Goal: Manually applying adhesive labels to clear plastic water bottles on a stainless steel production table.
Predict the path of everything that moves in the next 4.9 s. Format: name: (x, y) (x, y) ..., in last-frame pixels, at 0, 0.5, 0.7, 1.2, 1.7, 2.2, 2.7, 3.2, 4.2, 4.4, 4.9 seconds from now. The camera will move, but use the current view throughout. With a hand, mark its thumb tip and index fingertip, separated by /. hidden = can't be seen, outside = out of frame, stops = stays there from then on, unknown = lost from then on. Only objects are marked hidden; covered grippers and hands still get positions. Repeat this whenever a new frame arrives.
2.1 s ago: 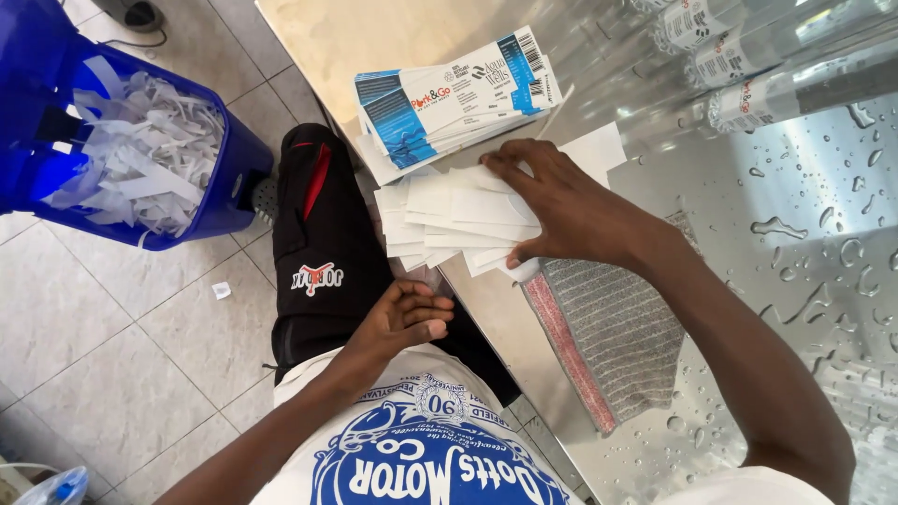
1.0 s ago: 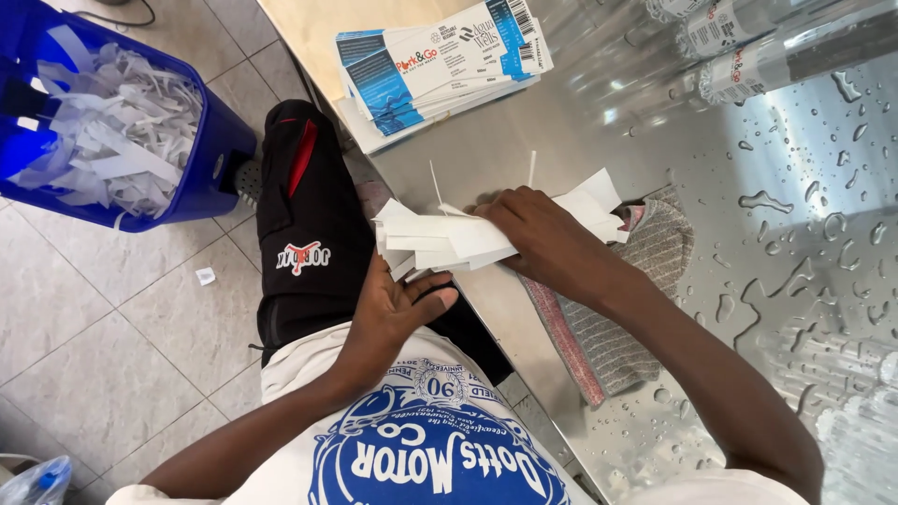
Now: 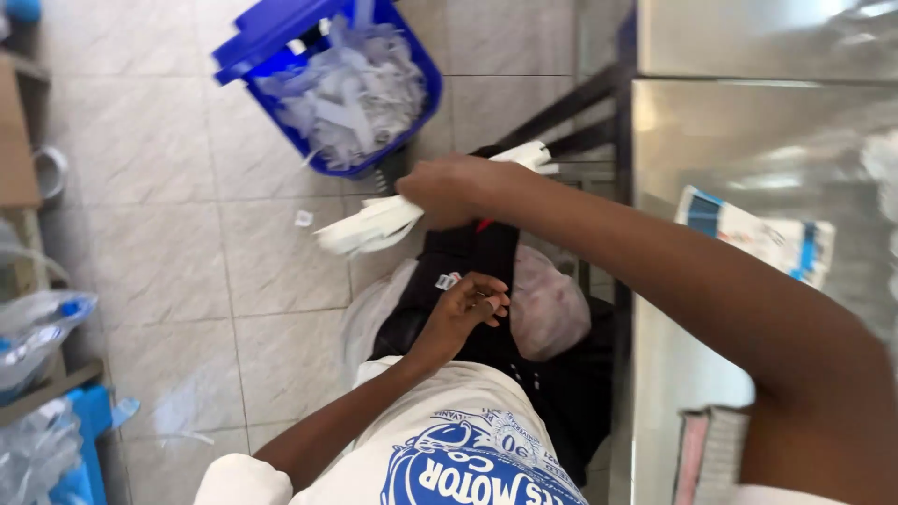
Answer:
bunch of white backing papers: (421, 203) (369, 107) (358, 110) (358, 110) hidden hidden hidden hidden hidden hidden hidden
grey striped cloth: (713, 456) (713, 456) (713, 456) (713, 456) (713, 456) (713, 456) (713, 456) (713, 456) (742, 476) outside outside
clear plastic water bottle: hidden hidden hidden hidden hidden outside outside outside (769, 503) outside outside
left hand: (497, 299)/(503, 291) (398, 252)/(407, 248) (404, 242)/(412, 238) (563, 398)/(572, 389) outside outside outside outside (738, 442)/(733, 415) (774, 486)/(756, 467) outside
right hand: (433, 216)/(435, 207) (349, 91)/(329, 69) (364, 129)/(346, 72) (447, 285)/(461, 248) outside outside outside outside outside outside outside

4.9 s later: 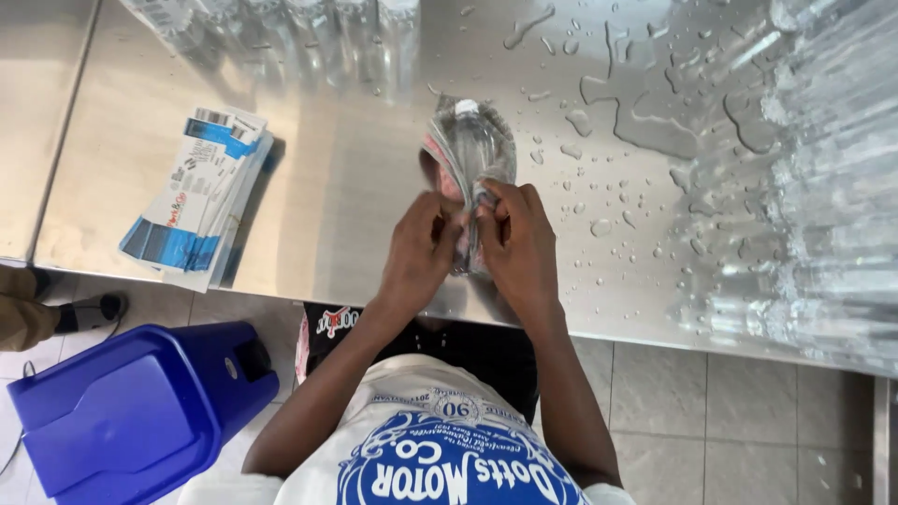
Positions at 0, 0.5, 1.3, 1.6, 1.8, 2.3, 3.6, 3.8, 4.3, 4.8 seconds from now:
grey striped cloth: (466, 175) (460, 196) stops
blue and white adhesive label: hidden (187, 192) (440, 231) (459, 283) (473, 262) (489, 281) (472, 286) (459, 279) (503, 216) (618, 218)
white backing paper strip: hidden hidden hidden hidden hidden hidden hidden hidden (336, 211) (340, 193)
left hand: (462, 222)/(462, 217) (269, 220)/(249, 196) (402, 278)/(387, 249) (421, 260)/(411, 220) (446, 246)/(450, 228) (472, 263)/(481, 252) (450, 327)/(466, 262) (423, 297)/(463, 257) (254, 198)/(281, 178) (271, 225)/(226, 212)
right hand: (487, 212)/(490, 185) (603, 260)/(604, 245) (445, 236)/(452, 206) (437, 278)/(472, 195) (460, 264)/(488, 230) (489, 267)/(497, 252) (458, 298)/(465, 296) (446, 301)/(452, 287) (572, 225)/(570, 212) (645, 249)/(659, 221)

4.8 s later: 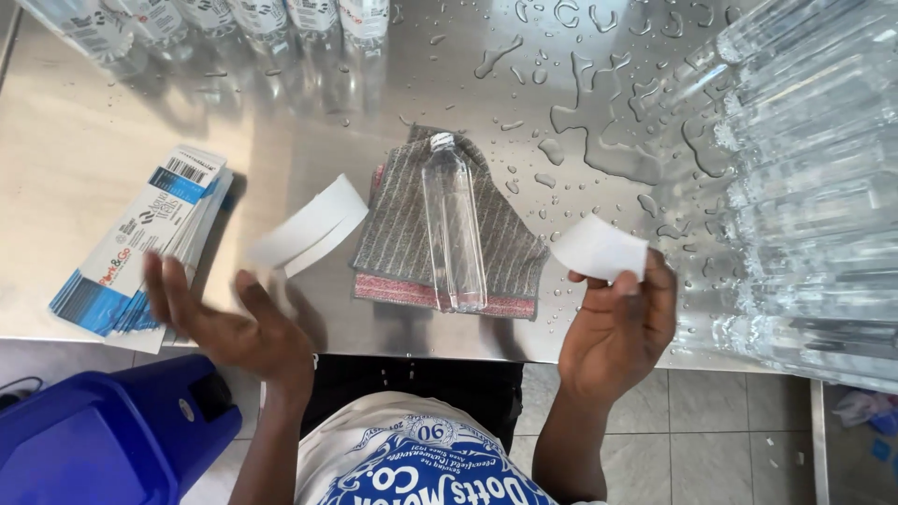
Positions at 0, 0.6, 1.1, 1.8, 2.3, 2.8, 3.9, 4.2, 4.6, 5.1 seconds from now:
blue and white adhesive label: (600, 250) (441, 301) (429, 296) (454, 291) (672, 241) (569, 275) (440, 353) (495, 312) (463, 286) (470, 269)
white backing paper strip: (309, 229) (280, 247) stops
left hand: (233, 271)/(179, 261) (455, 323)/(460, 302) (426, 321)/(439, 310) (289, 252)/(306, 255) (207, 225)/(206, 221) (348, 321)/(343, 300) (450, 328)/(400, 206) (383, 285)/(363, 207) (455, 312)/(435, 294) (444, 277)/(421, 252)
right hand: (629, 281)/(641, 253) (483, 330)/(475, 311) (467, 331)/(452, 318) (512, 289)/(524, 268) (705, 266)/(731, 241) (614, 308)/(636, 285) (471, 351)/(484, 312) (519, 300)/(522, 283) (491, 288)/(509, 273) (500, 270)/(509, 257)

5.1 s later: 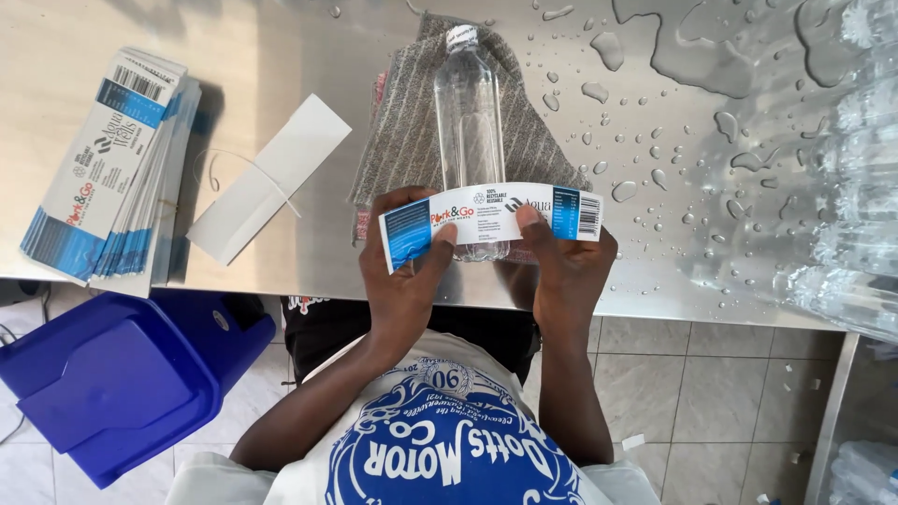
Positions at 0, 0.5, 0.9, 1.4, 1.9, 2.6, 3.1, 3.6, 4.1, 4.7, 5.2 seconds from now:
clear plastic water bottle: (470, 143) (470, 143) (470, 143) (474, 140) (393, 201) (378, 282) (516, 309) (579, 308) (463, 397) (355, 166) outside
blue and white adhesive label: (488, 217) (487, 216) (486, 214) (488, 220) (493, 254) (461, 326) (456, 277) (450, 228) (428, 261) (348, 150) (295, 27)
left hand: (455, 230)/(429, 198) (453, 224)/(434, 188) (453, 225)/(429, 182) (466, 238)/(443, 194) (382, 170)/(348, 91) (431, 288)/(363, 167) (571, 367)/(561, 226) (474, 290)/(478, 273) (447, 300)/(446, 283) (392, 198)/(322, 137) (375, 226)/(355, 195)
right hand: (525, 217)/(536, 200) (517, 220)/(530, 202) (515, 211)/(523, 202) (482, 254)/(532, 207) (492, 280)/(557, 203) (440, 337)/(470, 207) (477, 303)/(548, 207) (500, 301)/(591, 209) (446, 355)/(475, 335) (386, 174)/(407, 88) outside

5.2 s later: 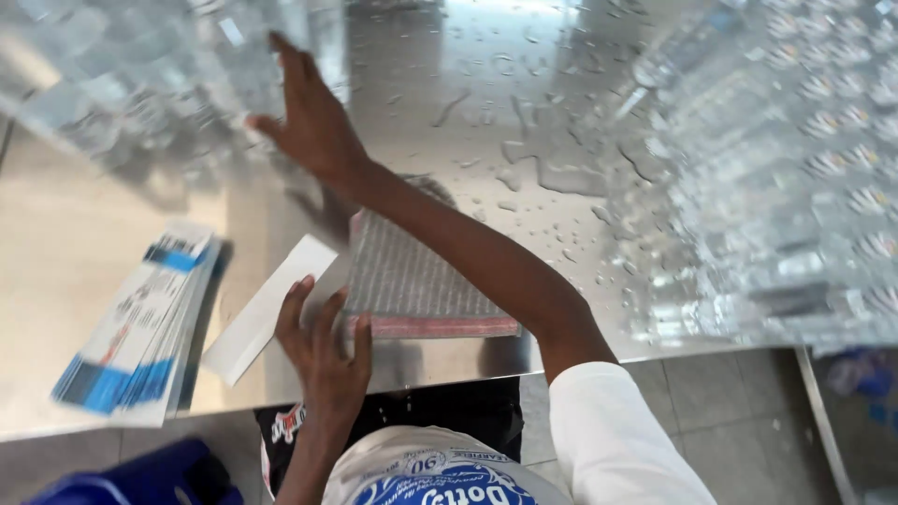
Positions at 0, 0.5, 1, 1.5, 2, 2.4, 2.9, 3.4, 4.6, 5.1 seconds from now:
grey striped cloth: (421, 274) (421, 274) (421, 274) (421, 274) (421, 274) (421, 274) (425, 269) (415, 256) (421, 249) (430, 277)
clear plastic water bottle: (246, 63) (261, 134) stops
clear plastic water bottle: hidden (671, 66) (619, 142) (423, 257) (427, 257) (427, 257) (427, 257) (424, 253) (419, 239) (418, 249)
blue and white adhesive label: (300, 190) (267, 133) stops
blue and white adhesive label: hidden hidden hidden hidden (156, 302) (155, 311) (156, 307) (156, 307) (156, 307) (136, 319)
stack of blue and white labels: (143, 323) (143, 323) (143, 323) (143, 323) (150, 315) (161, 315) (148, 325) stops
left hand: (363, 316)/(346, 294) (363, 316)/(359, 302) (384, 318)/(418, 275) (291, 312)/(284, 284) (199, 316)/(174, 294) (186, 323)/(186, 313) (251, 315)/(233, 299) (383, 297)/(373, 293) (409, 286)/(413, 274) (218, 316)/(199, 294)
right hand: (253, 119)/(283, 42) (696, 87)/(770, 41) (601, 139)/(683, 59) (416, 227)/(407, 172) (477, 271)/(465, 219) (488, 279)/(490, 250) (503, 281)/(517, 269) (445, 323)/(450, 273) (447, 297)/(442, 283) (545, 308)/(539, 297)

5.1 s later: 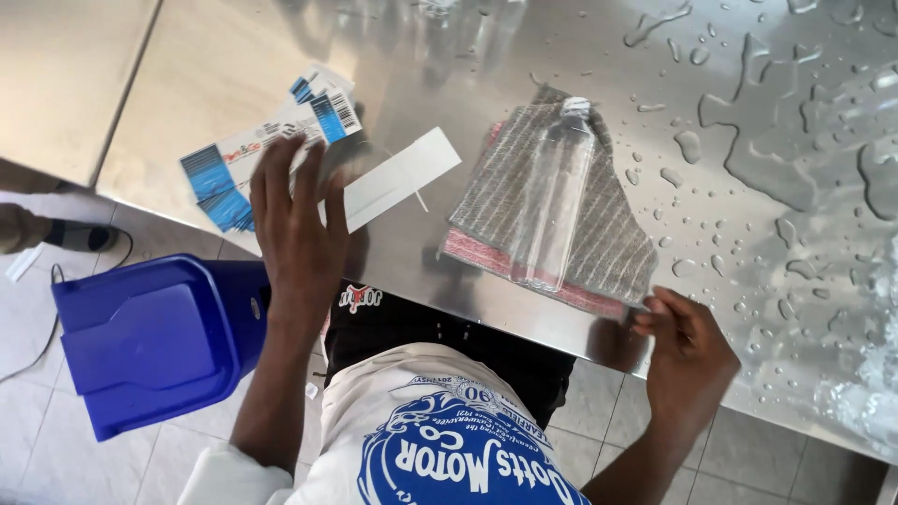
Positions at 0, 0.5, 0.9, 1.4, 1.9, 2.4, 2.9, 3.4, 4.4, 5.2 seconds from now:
grey striped cloth: (547, 217) (545, 215) (567, 198) stops
blue and white adhesive label: (267, 147) (264, 150) (539, 259) (576, 270) (582, 295) (517, 241) (537, 285) (564, 272) (569, 236) (540, 282)
white backing paper strip: hidden hidden hidden hidden hidden (444, 178) (494, 345) (524, 254) (410, 191) hidden
left hand: (335, 174)/(325, 145) (301, 144)/(304, 139) (517, 263)/(491, 257) (544, 255)/(542, 230) (544, 271)/(550, 257) (444, 184)/(422, 152) (536, 269)/(516, 214) (490, 297)/(517, 262) (343, 176)/(380, 149) (529, 310)/(554, 279)
right hand: (664, 305)/(662, 290) (653, 301)/(644, 292) (547, 257)/(570, 216) (568, 268)/(582, 243) (564, 273)/(578, 262) (580, 321)/(582, 313) (589, 291)/(596, 281) (598, 306)/(600, 297) (641, 268)/(643, 243) (557, 317)/(546, 288)

